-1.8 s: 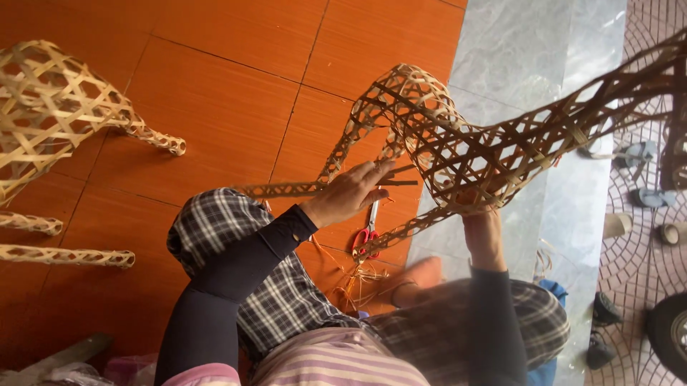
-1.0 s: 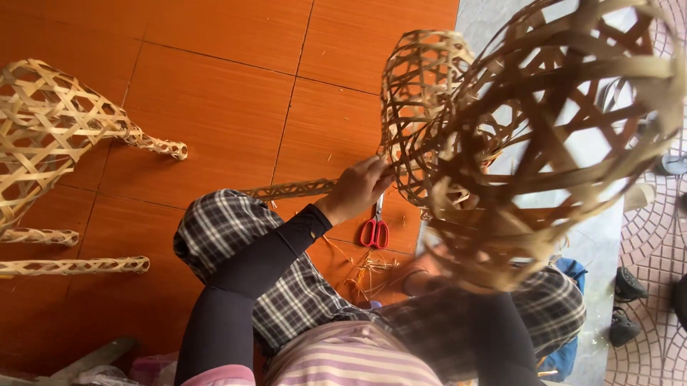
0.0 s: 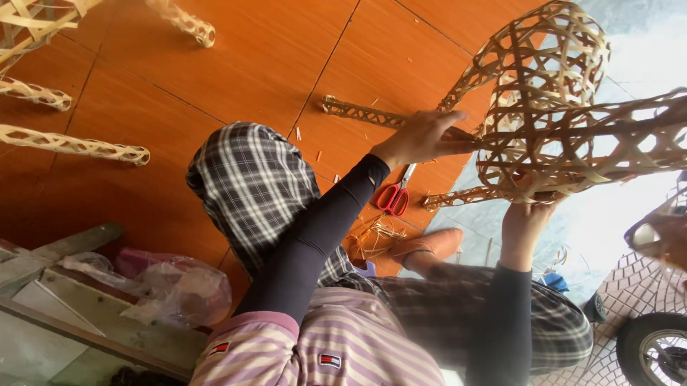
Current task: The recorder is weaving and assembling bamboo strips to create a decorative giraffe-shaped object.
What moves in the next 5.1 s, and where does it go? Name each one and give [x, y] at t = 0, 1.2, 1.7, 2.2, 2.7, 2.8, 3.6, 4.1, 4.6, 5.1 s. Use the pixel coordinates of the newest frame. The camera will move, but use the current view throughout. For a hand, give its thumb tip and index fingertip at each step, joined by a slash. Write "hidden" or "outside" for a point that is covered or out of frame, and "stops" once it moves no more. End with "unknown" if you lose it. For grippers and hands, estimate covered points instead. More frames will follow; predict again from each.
woven bamboo giraffe frame: [542, 139] [553, 127] [533, 99] [535, 97] [549, 108] [547, 111] [616, 137] [644, 141] [558, 111] [602, 125]
woven bamboo leg tube: [389, 120] hidden [438, 144] [421, 150] [405, 156] [404, 159] hidden hidden hidden hidden
left hand: [472, 148]/[464, 123] [483, 133]/[483, 142] [476, 110]/[478, 116] [470, 144]/[465, 103] [476, 142]/[496, 81] [476, 143]/[499, 84] [468, 135]/[514, 83] [471, 135]/[518, 94] [479, 145]/[505, 94] [504, 147]/[524, 105]
right hand: [531, 178]/[559, 167] [502, 172]/[527, 160] [528, 153]/[561, 136] [498, 158]/[540, 151] outside outside outside outside outside [561, 196]/[634, 203]

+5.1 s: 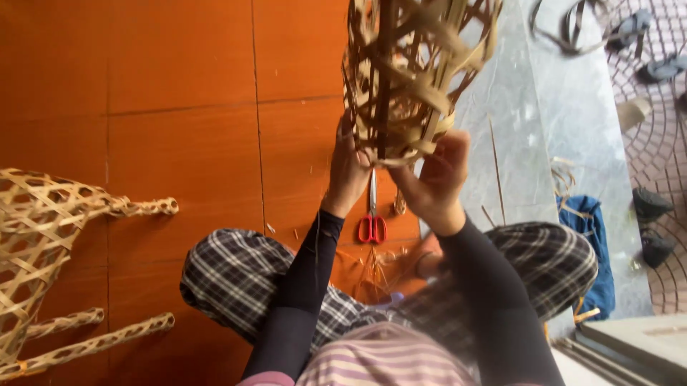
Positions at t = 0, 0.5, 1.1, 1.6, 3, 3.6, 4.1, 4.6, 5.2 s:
woven bamboo giraffe frame: [395, 96] [393, 115] [383, 111] [390, 83] [378, 94] [379, 94] [345, 90] [312, 101] [317, 110]
woven bamboo leg tube: hidden hidden [338, 171] [341, 180] [337, 170] [335, 182] [324, 190] [326, 208] [337, 217]
thin orange tying string: [348, 255] [348, 255] [348, 255] [348, 255] [348, 255] [348, 255] [349, 256] [358, 210] [367, 184]
left hand: [374, 146]/[359, 114] [365, 145]/[359, 145] [337, 135]/[357, 133] [356, 153]/[365, 141] [335, 132]/[352, 128] [340, 146]/[352, 150] [326, 149]/[335, 144] [317, 157]/[322, 152] [323, 163]/[326, 159]
right hand: [391, 161]/[429, 133] [407, 172]/[408, 154] [410, 161]/[412, 137] [401, 140]/[404, 111] [374, 137]/[396, 97] [363, 205]/[363, 200] [353, 263]/[347, 256] [370, 200]/[358, 194] [375, 176]/[376, 174]

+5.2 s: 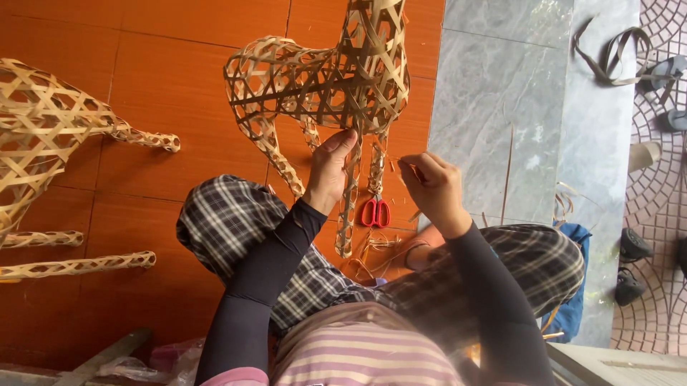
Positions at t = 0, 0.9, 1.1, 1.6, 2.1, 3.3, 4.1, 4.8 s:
woven bamboo giraffe frame: [360, 80] [367, 84] [375, 85] [388, 95] [404, 94] [396, 104] [387, 115] [378, 106]
woven bamboo leg tube: [349, 195] [356, 198] [354, 208] [360, 215] [362, 211] [376, 225] [382, 241] [371, 222]
thin orange tying string: [395, 168] [386, 138] [380, 142] [380, 154] [379, 154] [384, 164] [389, 170] [381, 158]
left hand: [350, 137]/[354, 134] [358, 147]/[362, 141] [360, 151]/[364, 146] [370, 158]/[374, 151] [365, 155]/[378, 149] [368, 175]/[364, 178] [379, 169]/[379, 166] [378, 166]/[375, 164]
right hand: [402, 163]/[404, 161] [388, 153]/[391, 127] [384, 150]/[387, 130] [383, 153]/[381, 152] [379, 164]/[377, 150] [385, 171]/[388, 151] [368, 197]/[364, 175] [386, 163]/[384, 153]

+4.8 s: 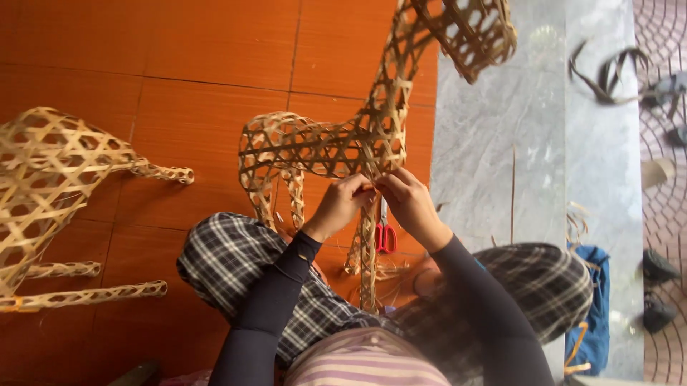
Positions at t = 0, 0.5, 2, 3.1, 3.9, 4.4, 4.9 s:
thin orange tying string: [375, 186] [379, 190] [380, 182] [368, 169] [370, 184] [384, 197] [379, 181]
left hand: [373, 193]/[371, 190] [373, 192]/[373, 194] [369, 181]/[366, 190] [358, 177]/[361, 187] [364, 174]/[367, 185] [372, 186]/[367, 182] [369, 191]/[368, 186]
right hand: [381, 189]/[378, 180] [378, 194]/[374, 175] [374, 206]/[374, 202] [365, 181]/[359, 168] [381, 183]/[383, 185] [377, 200]/[373, 186] [374, 196]/[377, 192]

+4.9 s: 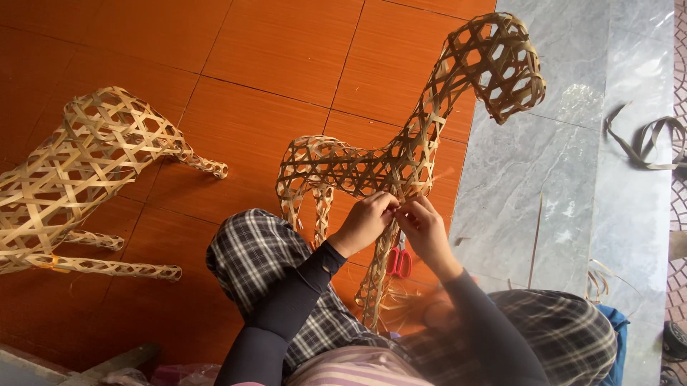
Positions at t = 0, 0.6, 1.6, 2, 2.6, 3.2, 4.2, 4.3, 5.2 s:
woven bamboo giraffe frame: [403, 161] [403, 162] [407, 162] [401, 163] [406, 169] [397, 136] [386, 119] [387, 118] [396, 123]
woven bamboo leg tube: [379, 266] [380, 264] [379, 267] [378, 264] [373, 281] [378, 226] [384, 198] [385, 200] hidden
red-handled scissors: [400, 251] [400, 251] [400, 251] [400, 251] [400, 251] [400, 251] [394, 251] [395, 251] [388, 191]
thin orange tying string: [406, 202] [397, 205] [395, 206] [405, 191] [384, 226] [382, 191] [373, 182] [373, 182] [382, 186]
left hand: [395, 210]/[394, 205] [393, 204]/[395, 201] [390, 204]/[388, 199] [380, 205]/[381, 207] [394, 212]/[385, 220] [382, 191]/[376, 198] [371, 187]/[365, 193] [371, 187]/[365, 192] [381, 191]/[373, 195]
right hand: [399, 216]/[402, 212] [398, 214]/[398, 206] [399, 206]/[394, 208] [415, 202]/[414, 197] [365, 254]/[361, 251] [365, 246]/[366, 234] [394, 262]/[402, 258] [393, 258]/[400, 258] [394, 224]/[382, 178]

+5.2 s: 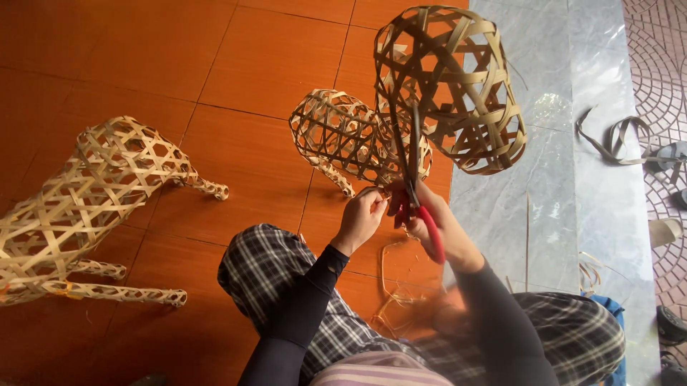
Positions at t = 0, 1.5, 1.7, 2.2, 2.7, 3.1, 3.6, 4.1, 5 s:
woven bamboo giraffe frame: [395, 134] [390, 133] [396, 132] [402, 136] [396, 139] [400, 139] [405, 154] [402, 152] [384, 141]
woven bamboo leg tube: hidden [395, 213] [391, 223] [390, 212] [395, 224] [393, 201] [414, 217] [404, 208] [398, 197]
red-handled scissors: [413, 193] [437, 235] [420, 242] [389, 216] [382, 282] [375, 275] stops
thin orange tying string: [386, 195] [377, 188] [372, 186] [375, 192] [378, 188] [382, 201] [397, 200] [400, 201] [400, 181]
left hand: [386, 201]/[378, 205] [373, 192]/[374, 199] [368, 188]/[371, 195] [373, 195]/[379, 202] [370, 197]/[370, 207] [378, 199]/[379, 204] [391, 201]/[393, 210] [394, 182]/[378, 156] [391, 171]/[371, 145]
right hand: [407, 229]/[390, 186] [429, 257]/[437, 241] [417, 259]/[418, 258] [399, 217]/[383, 232] [378, 292]/[385, 285] [377, 229]/[373, 218] [422, 208]/[412, 207] [407, 226]/[416, 208] [394, 210]/[401, 207]

